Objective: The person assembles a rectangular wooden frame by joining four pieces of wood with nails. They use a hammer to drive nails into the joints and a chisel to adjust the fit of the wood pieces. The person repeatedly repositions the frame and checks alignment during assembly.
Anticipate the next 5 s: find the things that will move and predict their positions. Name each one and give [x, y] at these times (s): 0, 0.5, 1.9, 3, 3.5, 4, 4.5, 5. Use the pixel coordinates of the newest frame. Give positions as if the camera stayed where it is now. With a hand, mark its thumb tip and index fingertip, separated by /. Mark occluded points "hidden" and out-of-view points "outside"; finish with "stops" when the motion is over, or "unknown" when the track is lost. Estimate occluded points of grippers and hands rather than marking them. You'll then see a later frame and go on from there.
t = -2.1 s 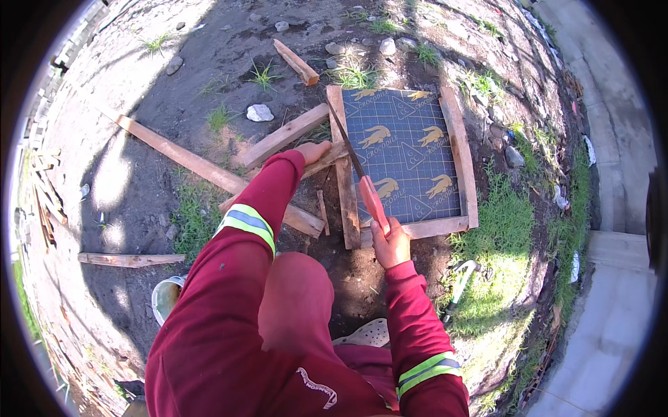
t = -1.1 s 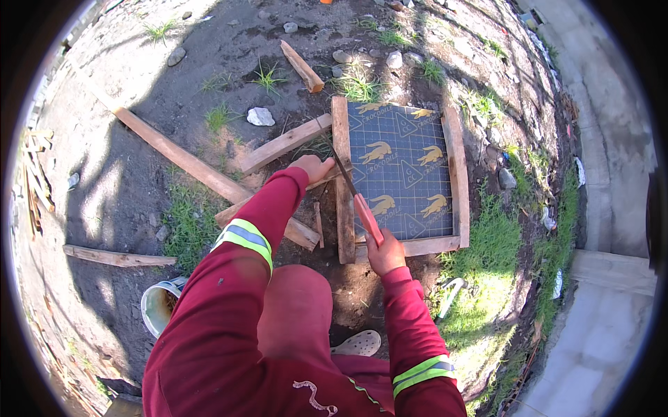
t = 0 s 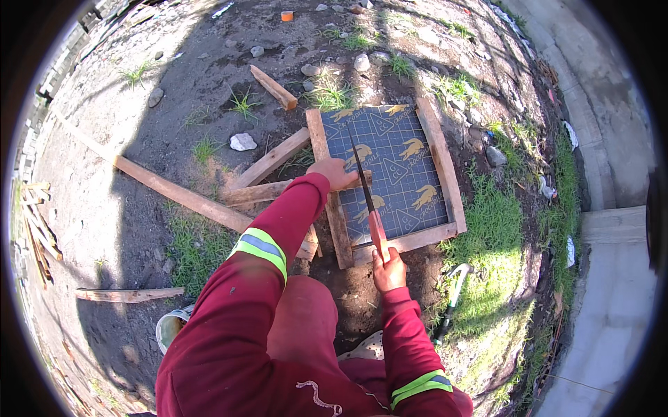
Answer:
hand saw with red handle: [368, 198] [361, 219] [360, 225] [372, 275] [366, 267] [368, 254] [361, 238] [361, 237]
short wooden beam: [284, 190] [262, 214] [261, 235] [278, 231] stops
left hand: [355, 173]/[338, 172] [345, 184]/[327, 180] [345, 197]/[318, 207] [339, 232]/[339, 210] stops
right hand: [373, 252]/[381, 255] [367, 264]/[374, 265] [370, 270]/[378, 274] [380, 328]/[392, 308] [373, 320]/[384, 301] [377, 313]/[387, 296] [371, 297]/[380, 282] [371, 290]/[380, 275]

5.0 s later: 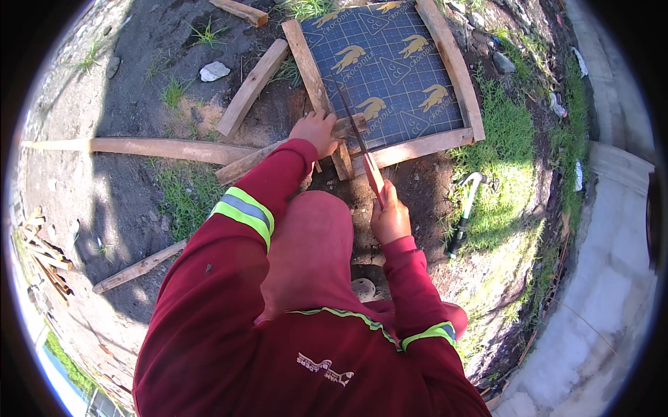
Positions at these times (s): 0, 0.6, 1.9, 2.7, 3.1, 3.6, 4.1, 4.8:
hand saw with red handle: [362, 146] [375, 186] [360, 147] [372, 174] [386, 208] [380, 209] [369, 190] [362, 163]
short wooden beam: [269, 154] [268, 154] [251, 157] [260, 153] [259, 153] [259, 153] [255, 153] [252, 154]
right hand: [380, 205]/[389, 187] [395, 249]/[404, 228] [379, 210]/[384, 193] [389, 235]/[396, 218] [402, 262]/[410, 244] [396, 263]/[403, 245] [386, 238]/[391, 224] [381, 224]/[385, 209]

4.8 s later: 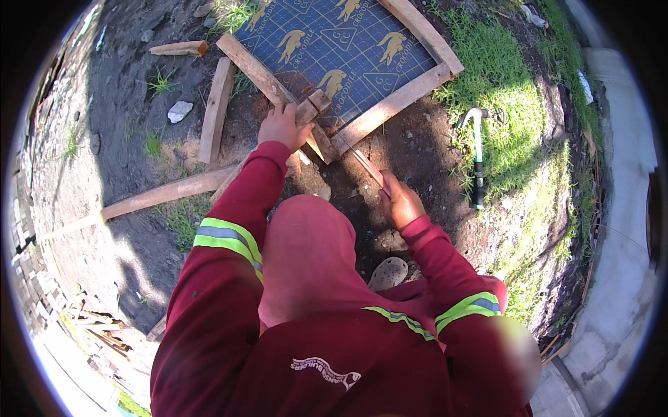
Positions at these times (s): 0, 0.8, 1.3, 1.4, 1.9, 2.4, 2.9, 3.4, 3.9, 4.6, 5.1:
hand saw with red handle: [344, 141] [344, 141] [340, 135] [346, 144] [467, 201] [471, 258] stops
short wooden beam: [238, 171] [297, 114] [297, 112] [295, 113] [273, 121] [430, 134] [495, 155] [514, 186] [523, 202] [544, 166] [520, 166]
wooden frame with dark printed panel: [336, 57] [336, 57] [336, 57] [336, 57] [336, 57] [336, 57] [336, 57] [336, 57] [349, 38] outside [296, 26]
small wooden offcut block: hidden hidden [342, 86] [342, 86] [342, 86] [340, 83] [339, 80] [292, 95] [239, 119] [239, 119] hidden
left hand: [310, 124]/[292, 110] [305, 122]/[286, 111] [304, 123]/[286, 111] [304, 124]/[286, 110] [288, 131]/[270, 108] [436, 52]/[390, 13] [345, 85]/[325, 49] [288, 86]/[263, 62] [380, 115]/[367, 91] outside outside
right hand: [388, 196]/[386, 179] [385, 191]/[385, 174] [379, 190]/[377, 170] [385, 192]/[385, 173] [484, 258]/[488, 245] [455, 215]/[491, 163] [478, 205]/[490, 187] [490, 232]/[498, 211] [496, 244]/[506, 221] [519, 193]/[524, 177] [506, 183]/[509, 169]

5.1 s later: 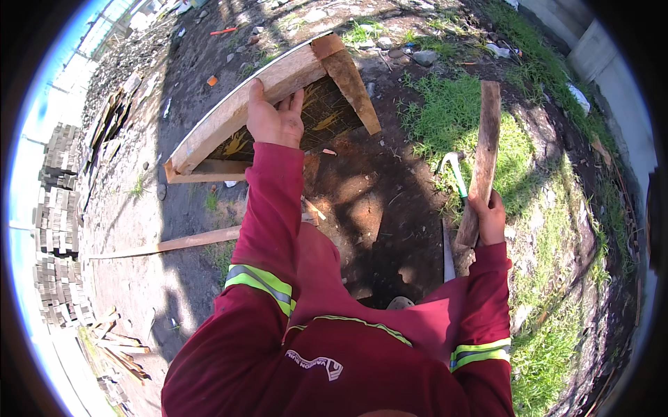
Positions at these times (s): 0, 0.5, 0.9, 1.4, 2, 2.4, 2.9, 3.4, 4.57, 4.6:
short wooden beam: [481, 177] [446, 194] [448, 193] [485, 219] [430, 219] [426, 186] [418, 185] [417, 180] [414, 172] [414, 171]
wooden frame with dark printed panel: [287, 117] [241, 165] [222, 157] [331, 126] [350, 145] [335, 138] [341, 137] [342, 136] [349, 138] [349, 137]
left hand: [252, 83]/[260, 85] [185, 174]/[196, 161] [140, 147]/[154, 142] [257, 88]/[272, 90] [378, 171]/[346, 95] [419, 168]/[415, 113] [414, 165]/[417, 108] [407, 166]/[416, 105] [416, 150]/[416, 103] [416, 149]/[416, 103]
right hand: [470, 195]/[475, 185] [448, 219]/[446, 213] [454, 202]/[456, 178] [516, 220]/[497, 200] [439, 197]/[427, 201] [429, 190]/[426, 185] [411, 196]/[422, 170] [411, 190]/[421, 164] [406, 182]/[427, 159] [406, 182]/[426, 159]

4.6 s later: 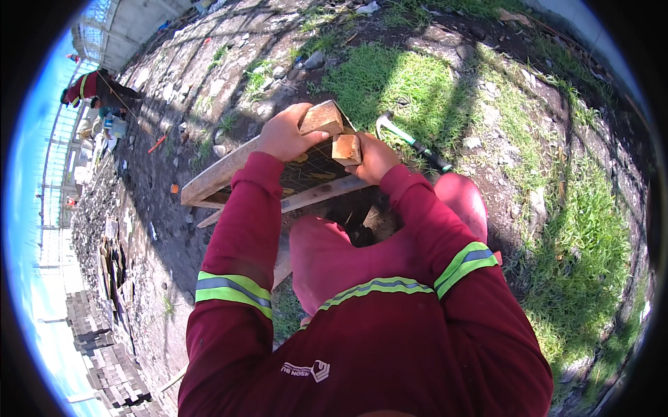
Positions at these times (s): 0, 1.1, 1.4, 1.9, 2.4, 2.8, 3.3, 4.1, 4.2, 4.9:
short wooden beam: [349, 155] [376, 149] [367, 148] [366, 143] [371, 144] [357, 147] [356, 134] [354, 143] [353, 142] [362, 145]
wooden frame with dark printed panel: [280, 167] [282, 168] [282, 167] [282, 163] [284, 160] [284, 162] [279, 160] [282, 160] [282, 159] [308, 158]
left hand: [330, 140]/[309, 108] [332, 125]/[312, 106] [338, 131]/[313, 108] [340, 139]/[310, 96] [339, 125]/[309, 96] [339, 121]/[310, 98] [342, 134]/[309, 94] [345, 147]/[311, 112] [345, 147]/[312, 112] [329, 141]/[307, 114]
right hand: [348, 168]/[350, 140] [363, 159]/[374, 130] [355, 157]/[363, 132] [358, 153]/[366, 128] [359, 150]/[364, 126] [353, 157]/[365, 132] [347, 144]/[368, 127] [339, 160]/[349, 106] [338, 159]/[345, 113] [406, 146]/[419, 131]

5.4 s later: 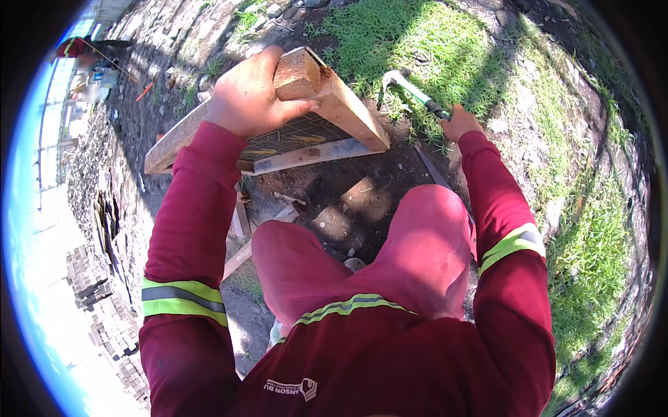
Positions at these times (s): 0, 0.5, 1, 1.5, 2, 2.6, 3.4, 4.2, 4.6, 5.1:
short wooden beam: [351, 113] [350, 111] [348, 116] [345, 119] [347, 118] [338, 121] [346, 112] [355, 136] [343, 108] [341, 106]
wooden frame with dark printed panel: [277, 127] [262, 130] [261, 131] [258, 130] [262, 136] [250, 137] [271, 132] [276, 159] [281, 129] [289, 126]
claw hammer with green and black handle: [426, 100] [477, 158] [439, 185] [405, 173] [410, 165] [444, 230] [421, 199] [422, 193] [467, 152] [409, 162]
left hand: [311, 105]/[280, 58] [331, 88]/[297, 42] [336, 90]/[301, 52] [328, 97]/[295, 61] [320, 100]/[292, 64] [312, 59]/[299, 67] [315, 95]/[288, 57] [310, 141]/[285, 111] [298, 95]/[273, 60] [289, 103]/[273, 63]
right hand: [442, 118]/[454, 114] [452, 170]/[452, 176] [430, 201]/[431, 207] [402, 238]/[404, 231] [402, 244]/[410, 229] [450, 229]/[477, 201] [431, 189]/[416, 207] [418, 177]/[410, 193] [460, 161]/[478, 156] [405, 177]/[417, 163]

